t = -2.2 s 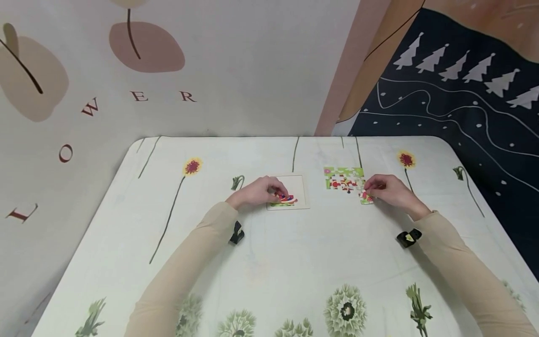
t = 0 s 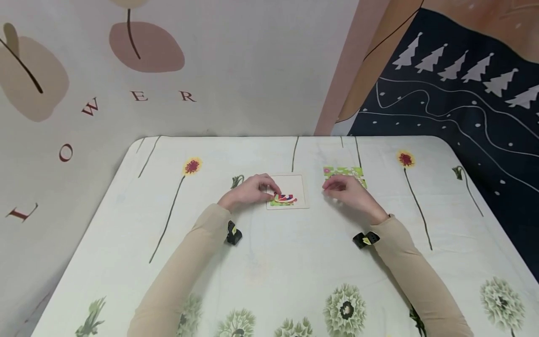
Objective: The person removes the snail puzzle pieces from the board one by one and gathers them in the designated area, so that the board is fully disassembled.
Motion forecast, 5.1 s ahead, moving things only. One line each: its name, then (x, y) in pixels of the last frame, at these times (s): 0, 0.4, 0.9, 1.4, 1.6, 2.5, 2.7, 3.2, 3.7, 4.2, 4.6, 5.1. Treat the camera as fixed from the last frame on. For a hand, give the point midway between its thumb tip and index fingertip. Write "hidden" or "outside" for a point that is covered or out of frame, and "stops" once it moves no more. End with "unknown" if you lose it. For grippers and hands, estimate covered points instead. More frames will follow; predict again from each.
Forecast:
red, purple and white puzzle piece: (287, 199) (287, 199) (287, 199) (286, 200) (286, 200) (292, 198) (296, 197) (305, 195) (320, 194) (334, 193) (341, 195) (348, 197)
right hand: (318, 190) (302, 193) (288, 194) (284, 197) (284, 197) (290, 193) (295, 192) (304, 189) (320, 190) (332, 190) (340, 190) (346, 192)

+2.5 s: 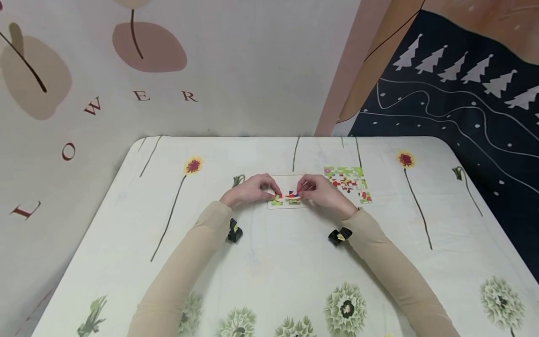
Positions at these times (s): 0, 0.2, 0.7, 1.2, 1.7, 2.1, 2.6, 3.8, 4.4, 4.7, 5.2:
red, purple and white puzzle piece: (293, 198) (297, 196) (306, 194) (321, 193) (335, 193) (342, 195) (349, 197) stops
left hand: (270, 196) (270, 196) (270, 197) (270, 197) (270, 196) (270, 197) (270, 196) (270, 196) (270, 196) (269, 195) (264, 186)
right hand: (291, 193) (296, 192) (305, 189) (321, 189) (333, 190) (341, 190) (347, 191) (347, 192) (340, 190) (327, 189) (308, 190)

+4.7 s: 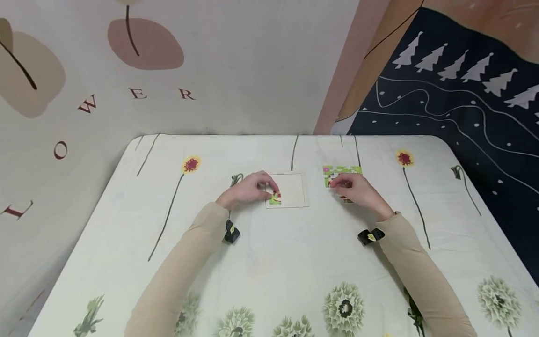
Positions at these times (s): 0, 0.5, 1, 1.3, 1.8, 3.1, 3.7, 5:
green corner puzzle piece with red tab: (275, 198) (275, 198) (275, 198) (275, 198) (275, 198) (275, 198) (278, 197) (303, 195)
left hand: (267, 194) (263, 185) stops
right hand: (326, 188) (307, 189) (290, 192) (281, 192) (273, 192) (271, 195) (273, 193) (300, 190)

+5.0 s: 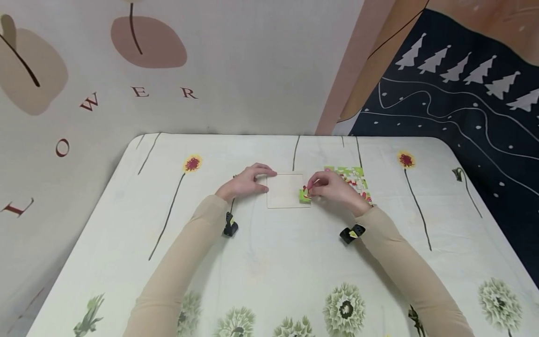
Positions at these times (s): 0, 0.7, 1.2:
green corner puzzle piece with red tab: (305, 196) (319, 197) hidden
right hand: (302, 190) (316, 191) unknown

